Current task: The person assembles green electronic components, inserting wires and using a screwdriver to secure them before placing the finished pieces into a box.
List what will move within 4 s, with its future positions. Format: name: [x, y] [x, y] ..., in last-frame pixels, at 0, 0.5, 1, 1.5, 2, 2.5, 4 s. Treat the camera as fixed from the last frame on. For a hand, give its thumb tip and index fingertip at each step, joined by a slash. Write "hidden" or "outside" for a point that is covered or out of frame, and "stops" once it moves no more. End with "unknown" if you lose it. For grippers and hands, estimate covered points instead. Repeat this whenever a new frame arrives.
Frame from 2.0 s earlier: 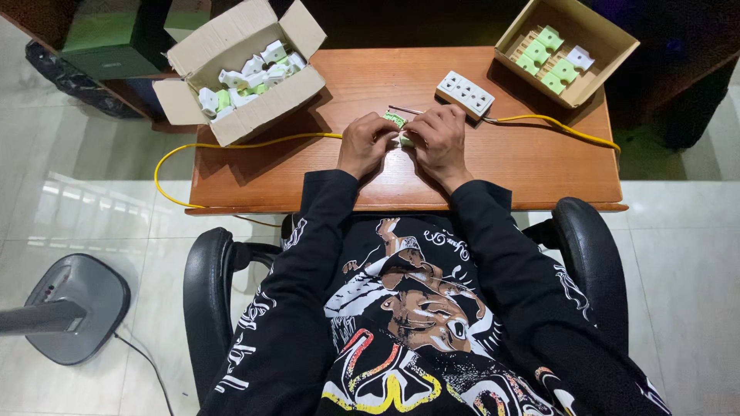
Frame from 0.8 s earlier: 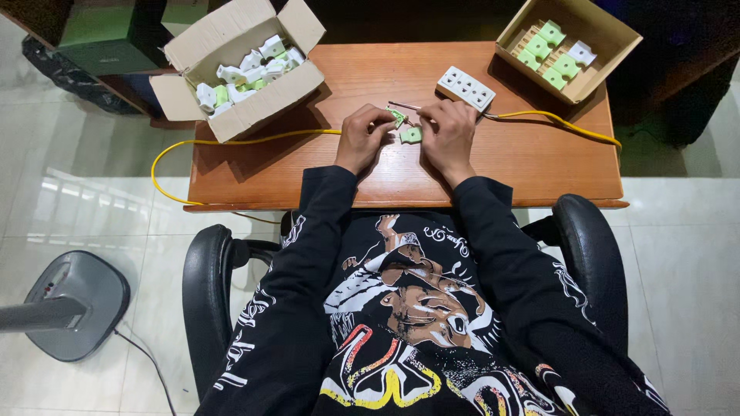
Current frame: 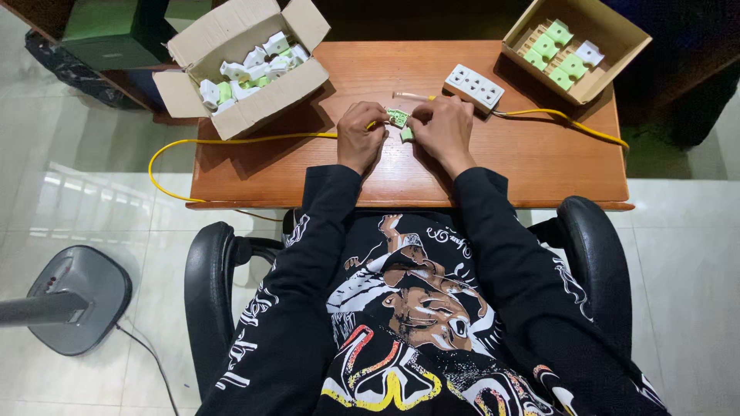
left hand: [380, 122]/[389, 120] [382, 116]/[387, 116] [383, 121]/[387, 105] [379, 115]/[377, 87] [385, 114]/[388, 102] [393, 129]/[395, 125] [400, 124]/[396, 124]
right hand: [410, 120]/[414, 118] [396, 118]/[400, 116] [387, 128]/[381, 133] [392, 121]/[388, 127] [394, 118]/[390, 120] [403, 120]/[405, 121] [401, 116]/[403, 119]

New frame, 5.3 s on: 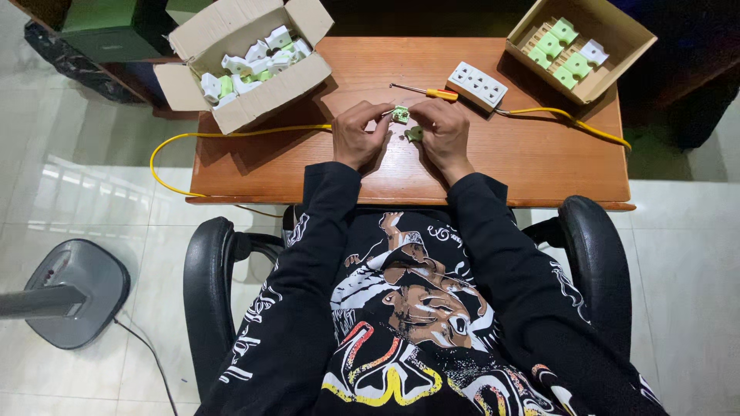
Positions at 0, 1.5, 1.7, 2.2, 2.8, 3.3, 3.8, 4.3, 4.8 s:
right hand: [412, 108]/[408, 113] [413, 118]/[401, 120] [413, 119]/[399, 119] [406, 117]/[404, 119] [404, 119]/[401, 119] [402, 122]/[401, 118] [403, 121]/[401, 117] [430, 117]/[421, 97] [437, 92]/[437, 90]

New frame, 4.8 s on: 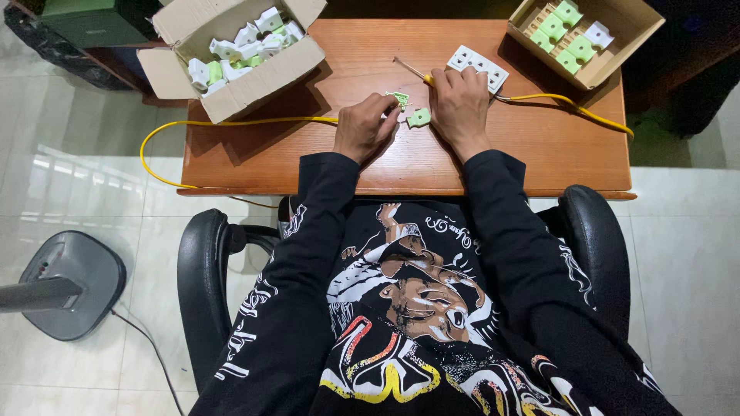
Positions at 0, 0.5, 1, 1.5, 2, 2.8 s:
orange-handled screwdriver: [424, 77] [436, 79] [426, 87] [417, 86] [415, 89] [408, 83]
right hand: [435, 76]/[435, 74] [453, 69]/[443, 72] [451, 79]/[432, 78] [436, 72]/[415, 73] [432, 76]/[411, 77] [404, 76]/[410, 60]

